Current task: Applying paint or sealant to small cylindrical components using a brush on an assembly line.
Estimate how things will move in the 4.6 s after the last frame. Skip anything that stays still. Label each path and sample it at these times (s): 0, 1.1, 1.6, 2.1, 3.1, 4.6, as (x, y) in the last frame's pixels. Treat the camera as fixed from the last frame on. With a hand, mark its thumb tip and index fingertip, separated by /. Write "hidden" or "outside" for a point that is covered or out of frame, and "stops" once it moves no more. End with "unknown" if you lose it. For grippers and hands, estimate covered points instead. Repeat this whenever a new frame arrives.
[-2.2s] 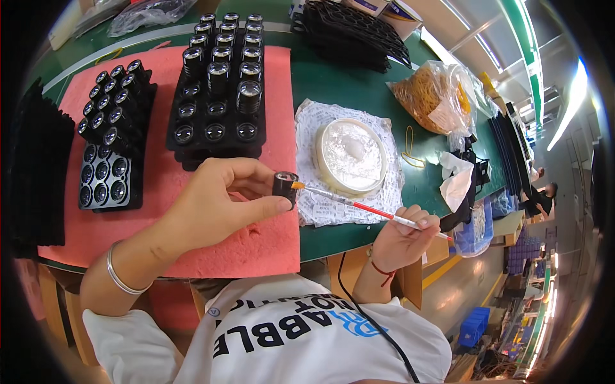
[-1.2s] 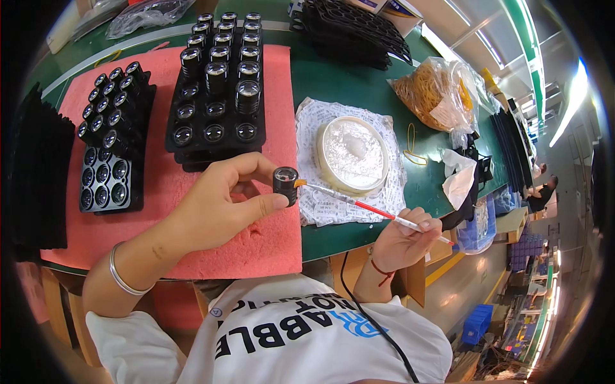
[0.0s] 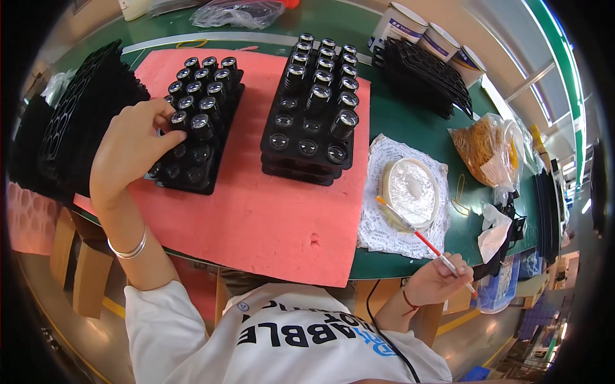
red and white paintbrush: (425, 241) (419, 243) (419, 254) (411, 253) (414, 248) (408, 256)
black cylindrical lens barrel: (319, 99) (319, 96) (344, 213) (345, 212) (346, 205) (347, 204)
left hand: (176, 136)/(166, 119) (320, 118)/(314, 95) (346, 229)/(334, 220) (348, 230)/(339, 218) (344, 221)/(334, 213) (348, 228)/(341, 208)
right hand: (471, 279)/(460, 273) (465, 286)/(452, 276) (470, 289)/(456, 281) (465, 286)/(449, 279) (464, 280)/(457, 274) (462, 284)/(453, 281)

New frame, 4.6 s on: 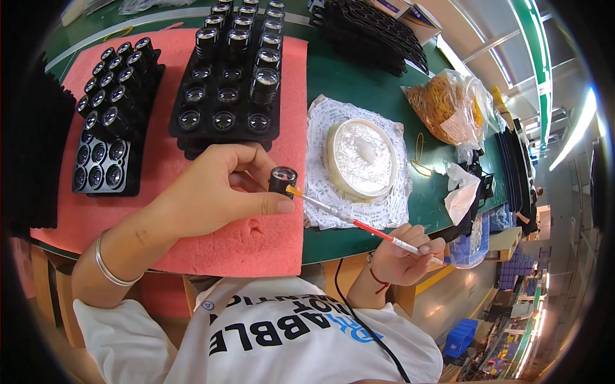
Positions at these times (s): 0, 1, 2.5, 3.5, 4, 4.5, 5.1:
red and white paintbrush: (368, 228) (379, 211) (407, 200) (384, 221) (380, 219) (377, 224) (386, 213)
black cylindrical lens barrel: (283, 181) (136, 171) (78, 128) stops
black cylindrical lens barrel: (265, 86) (265, 86) (262, 83) (291, 186) stops
left hand: (287, 210)/(277, 187) (140, 194)/(128, 153) (255, 105)/(246, 82) (286, 208)/(282, 190) (289, 203)/(288, 188) (290, 205)/(282, 189) (290, 200)/(286, 189)
right hand: (434, 256)/(424, 252) (436, 251)/(426, 248) (450, 260)/(437, 243) (450, 247)/(433, 242) (446, 249)/(427, 242) (445, 255)/(428, 247) (446, 251)/(433, 244)

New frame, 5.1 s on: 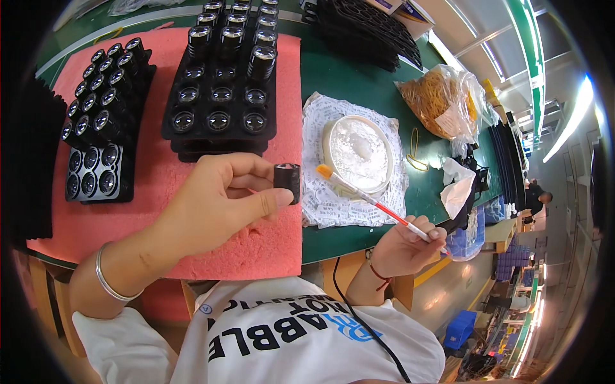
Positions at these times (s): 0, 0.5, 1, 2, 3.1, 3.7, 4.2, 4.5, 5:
red and white paintbrush: (383, 208) (372, 212) (373, 212) (379, 207) (418, 212) (399, 206) (374, 218) (365, 215) (367, 205)
black cylindrical lens barrel: (286, 181) (285, 182) (290, 203) (105, 148) hidden (101, 150) stops
black cylindrical lens barrel: (199, 40) (199, 40) (199, 40) (199, 40) (232, 77) (275, 204) (271, 175) (270, 177) (276, 176)
left hand: (288, 199)/(284, 188) (286, 195)/(283, 188) (281, 226)/(285, 194) (104, 166)/(88, 150) (229, 97)/(231, 67) (268, 224)/(275, 199) (272, 195)/(270, 180) (268, 198)/(268, 180) (273, 194)/(281, 176)
right hand: (445, 245)/(432, 238) (435, 242)/(430, 235) (433, 243)/(430, 239) (430, 245)/(429, 240) (452, 262)/(440, 242) (454, 246)/(433, 230) (444, 244)/(429, 239) (435, 244)/(421, 239) (429, 247)/(420, 241)

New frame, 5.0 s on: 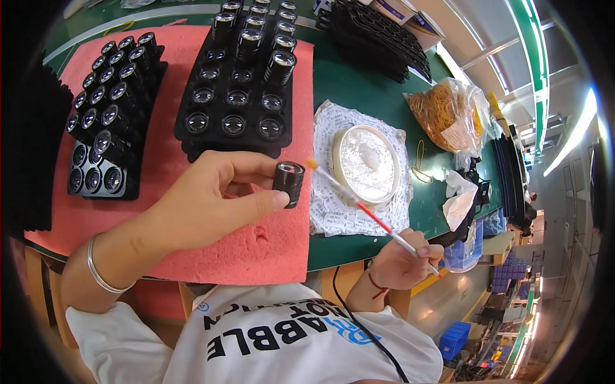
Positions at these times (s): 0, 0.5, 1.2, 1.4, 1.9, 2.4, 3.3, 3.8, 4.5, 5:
red and white paintbrush: (372, 215) (367, 228) (415, 210) (410, 222) (397, 219) (369, 224) (370, 232) (379, 220) stops
black cylindrical lens barrel: (287, 183) (284, 183) (281, 193) (279, 194) (280, 189) (284, 189) (286, 186) (291, 198) (69, 158) (85, 146)
left hand: (285, 202)/(292, 183) (284, 208)/(284, 183) (276, 214)/(280, 190) (273, 215)/(275, 192) (277, 209)/(275, 194) (282, 209)/(278, 195) (280, 207)/(285, 188) (283, 218)/(291, 195) (79, 164)/(64, 157) (84, 161)/(71, 147)
right hand: (431, 259)/(422, 252) (433, 260)/(422, 257) (452, 278)/(441, 253) (453, 281)/(437, 253) (458, 256)/(442, 249) (442, 253)/(425, 248) (444, 257)/(427, 254) (444, 258)/(427, 253) (437, 256)/(419, 254) (437, 258)/(420, 253)

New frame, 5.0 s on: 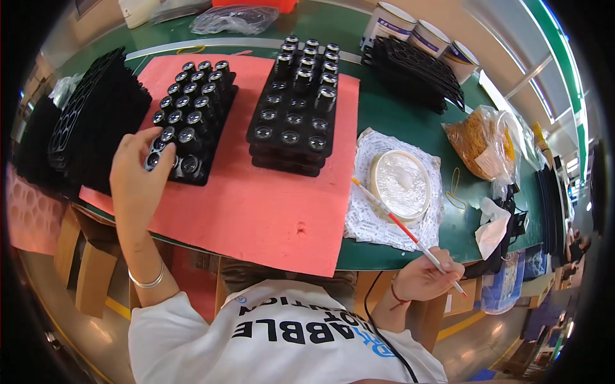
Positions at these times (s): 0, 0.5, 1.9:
red and white paintbrush: (407, 232) (408, 235) (437, 230)
black cylindrical lens barrel: (303, 80) (301, 80) (343, 200)
left hand: (167, 146)/(157, 134) (292, 87)/(276, 70) (337, 217)/(341, 200)
right hand: (459, 276)/(443, 271) (456, 276)/(440, 268) (485, 268)/(470, 261)

